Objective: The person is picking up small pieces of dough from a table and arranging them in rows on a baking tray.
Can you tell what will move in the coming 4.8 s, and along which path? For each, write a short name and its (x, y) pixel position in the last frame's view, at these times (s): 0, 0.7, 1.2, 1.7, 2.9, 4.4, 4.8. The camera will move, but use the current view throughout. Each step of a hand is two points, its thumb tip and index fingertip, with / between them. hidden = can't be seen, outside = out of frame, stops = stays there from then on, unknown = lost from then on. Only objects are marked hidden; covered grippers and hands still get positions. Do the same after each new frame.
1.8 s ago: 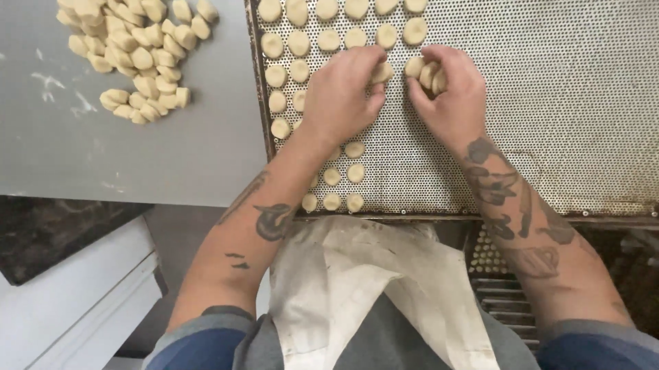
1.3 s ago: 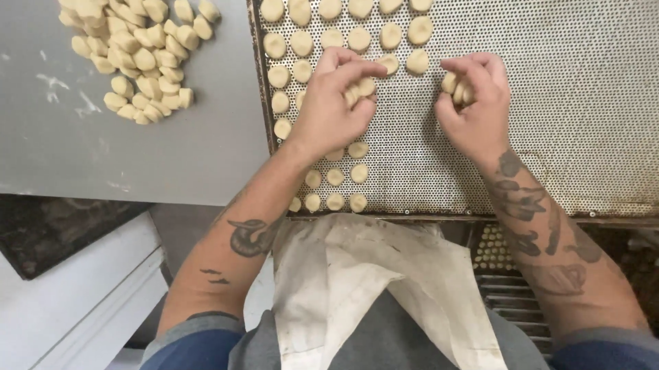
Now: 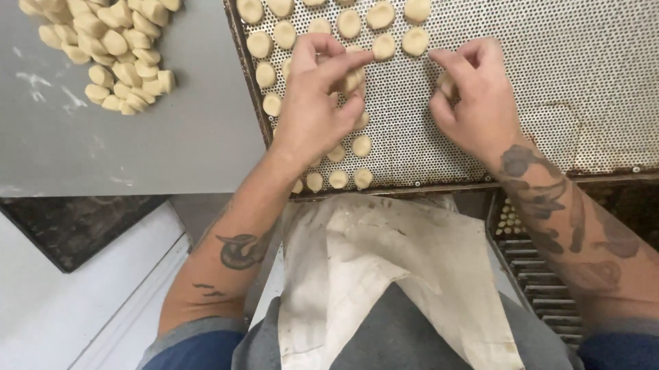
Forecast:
handful of dough pieces: (352, 80) (382, 82) (389, 80) (353, 112) hidden hidden hidden
handful of dough pieces: (447, 84) (415, 80) (414, 81) (446, 102) (400, 80) hidden hidden
handful of dough pieces: hidden hidden hidden hidden hidden (80, 123) (78, 105)
handful of dough pieces: hidden hidden hidden hidden hidden (153, 104) (183, 120)
left hand: (361, 93)/(375, 59) (373, 94)/(381, 71) (385, 94)/(389, 82) (363, 115)/(365, 92) (390, 82)/(388, 70) (84, 134)/(79, 115) (125, 124)/(122, 120)
right hand: (441, 88)/(435, 55) (421, 95)/(423, 83) (412, 92)/(418, 78) (419, 105)/(421, 86) (407, 68)/(410, 60) (162, 116)/(147, 100) (183, 132)/(181, 105)

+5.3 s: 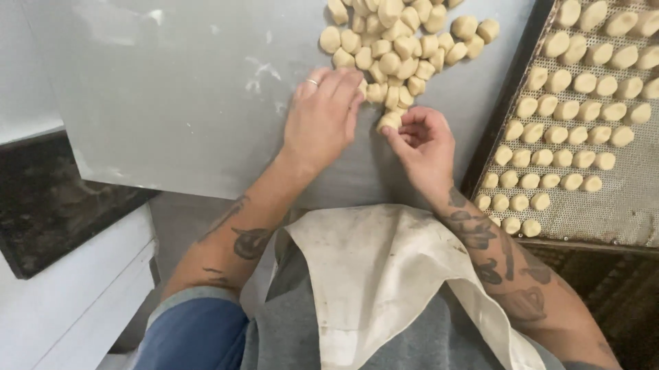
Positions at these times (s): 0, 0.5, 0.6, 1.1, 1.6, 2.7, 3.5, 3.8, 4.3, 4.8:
handful of dough pieces: (361, 90) (362, 125) (352, 132) (357, 91) (361, 81) (517, 215) (567, 229) (564, 236) (569, 234) (578, 230)
handful of dough pieces: (390, 122) (387, 134) (383, 136) (420, 153) (473, 21) (583, 239) (613, 233) (586, 235) (589, 237) (571, 231)
left hand: (360, 100)/(361, 77) (356, 140)/(369, 105) (353, 143)/(362, 110) (362, 99)/(354, 65) (363, 93)/(357, 64) (532, 230)/(533, 201) (559, 237)/(585, 222) (562, 248)/(572, 229) (567, 241)/(572, 225) (560, 241)/(563, 233)
right hand: (388, 130)/(404, 123) (378, 146)/(398, 123) (378, 149)/(391, 130) (423, 158)/(427, 128) (477, 15)/(469, 8) (585, 236)/(574, 218) (599, 237)/(610, 215) (579, 240)/(589, 226) (583, 238)/(591, 234) (574, 236)/(577, 231)

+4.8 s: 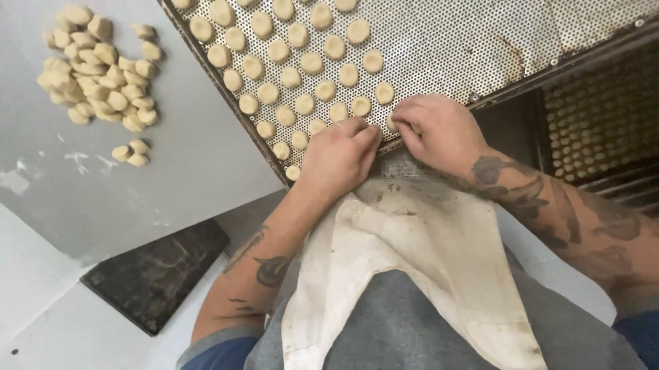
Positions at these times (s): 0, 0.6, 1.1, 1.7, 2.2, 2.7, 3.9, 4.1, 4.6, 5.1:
handful of dough pieces: (353, 126) (335, 117) outside hidden hidden hidden hidden hidden hidden hidden
handful of dough pieces: (393, 122) (439, 85) outside outside outside outside hidden hidden hidden hidden
handful of dough pieces: hidden hidden hidden hidden hidden hidden hidden (71, 128) (55, 127) (39, 125)
left hand: (375, 143)/(378, 131) (339, 130)/(345, 97) outside outside outside outside (62, 120)/(58, 123) (83, 135)/(64, 135) (69, 119)/(46, 92) (51, 136)/(24, 114)
right hand: (399, 125)/(396, 119) (430, 98)/(430, 66) outside outside outside outside (194, 66)/(193, 61) (48, 94)/(54, 91) (32, 83)/(27, 71) (36, 90)/(35, 84)

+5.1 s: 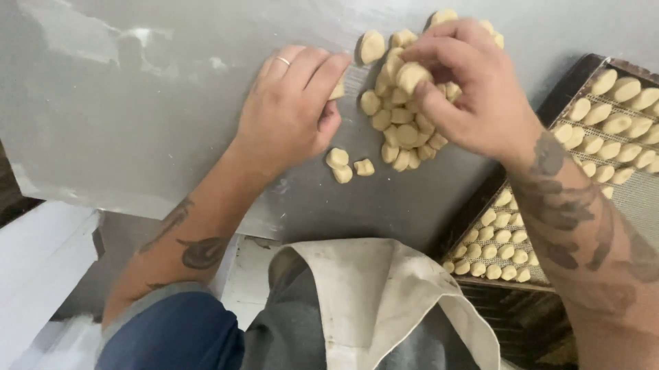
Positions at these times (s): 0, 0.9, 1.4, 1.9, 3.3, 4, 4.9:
handful of dough pieces: (336, 88) (371, 110) (367, 152) (494, 247) hidden hidden hidden
handful of dough pieces: (414, 79) (458, 27) (468, 96) (593, 249) (629, 200) (636, 217) (614, 212)
left hand: (326, 104)/(344, 69) (363, 123)/(379, 84) (364, 167)/(380, 119) (504, 253)/(509, 223) (604, 199)/(625, 183) (610, 216)/(639, 207) (591, 216)/(615, 211)
right hand: (416, 86)/(404, 62) (453, 36)/(444, 26) (459, 111)/(478, 67) (597, 249)/(592, 222) (616, 197)/(638, 196) (620, 216)/(639, 206) (609, 216)/(624, 215)

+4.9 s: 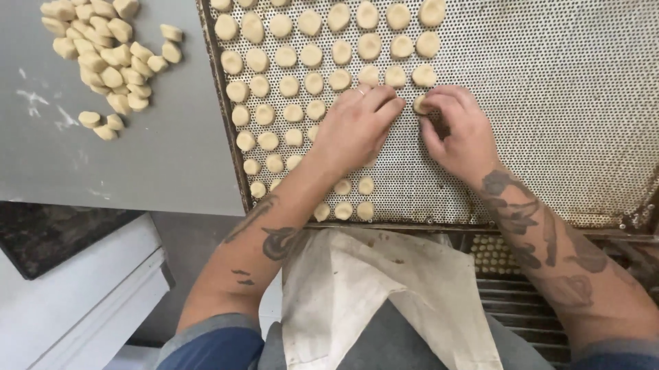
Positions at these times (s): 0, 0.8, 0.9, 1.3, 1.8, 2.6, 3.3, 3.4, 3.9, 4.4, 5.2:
handful of dough pieces: (422, 105) (420, 128) (422, 123) hidden hidden hidden hidden hidden hidden hidden hidden
handful of dough pieces: hidden hidden hidden hidden (81, 79) (58, 48) (15, 54) (20, 47) (61, 79) (65, 53) (213, 167)
handful of dough pieces: hidden hidden hidden hidden (100, 57) (104, 101) (104, 11) (97, 13) (83, 6) (105, 75) (367, 224)
left hand: (389, 119)/(402, 101) (404, 138)/(402, 130) (401, 138)/(401, 133) (244, 149)/(248, 136) (94, 92)/(68, 70) (84, 78)/(65, 68) (12, 57)/(13, 38) (14, 50)/(21, 35) (74, 94)/(44, 54) (76, 63)/(55, 47) (207, 164)/(214, 141)
right hand: (429, 113)/(428, 103) (418, 136)/(423, 121) (416, 138)/(421, 123) (351, 152)/(358, 132) (107, 68)/(99, 51) (112, 111)/(98, 90) (106, 27)/(104, 0) (104, 34)/outside (79, 24)/(88, 2) (111, 100)/(102, 61) (369, 225)/(370, 204)

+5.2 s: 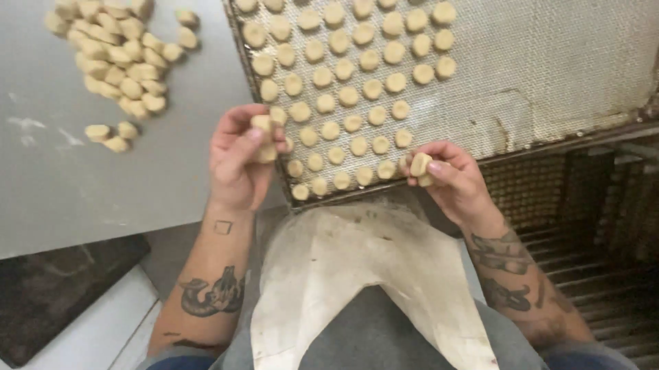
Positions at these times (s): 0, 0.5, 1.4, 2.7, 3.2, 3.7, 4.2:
handful of dough pieces: (265, 137) (423, 109) (430, 135) (421, 144) hidden hidden hidden
handful of dough pieces: (422, 169) (455, 105) (460, 132) (472, 139) (474, 152) (452, 151) hidden
left hand: (259, 132)/(261, 109) (427, 121)/(428, 103) (437, 146)/(437, 122) (421, 157)/(433, 129) (436, 164)/(436, 149) (433, 160)/(438, 154) (419, 121)/(424, 115)
right hand: (428, 166)/(418, 151) (443, 111)/(447, 96) (456, 136)/(456, 122) (469, 149)/(467, 126) (467, 160)/(472, 149) (456, 155)/(456, 152) (452, 114)/(449, 111)

